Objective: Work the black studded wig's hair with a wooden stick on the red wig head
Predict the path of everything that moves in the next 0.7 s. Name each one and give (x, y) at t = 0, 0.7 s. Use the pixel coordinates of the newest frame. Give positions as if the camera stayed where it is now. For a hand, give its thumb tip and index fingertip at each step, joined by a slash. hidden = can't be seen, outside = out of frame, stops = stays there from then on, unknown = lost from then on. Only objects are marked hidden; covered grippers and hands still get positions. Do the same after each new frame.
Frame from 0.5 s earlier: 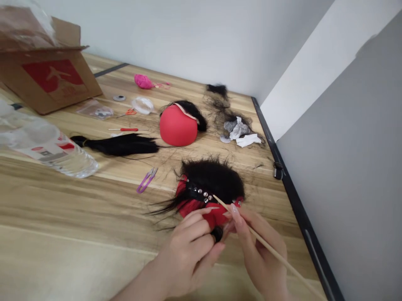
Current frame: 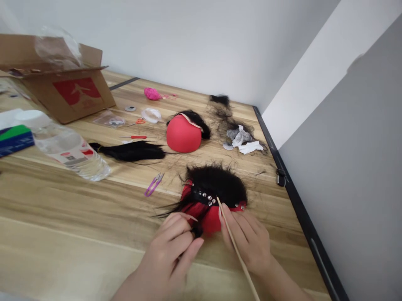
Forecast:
wooden stick: (237, 251) (237, 210)
left hand: (194, 239)/(191, 259) (199, 191)/(197, 203)
right hand: (224, 219)/(219, 208) (230, 180)/(222, 172)

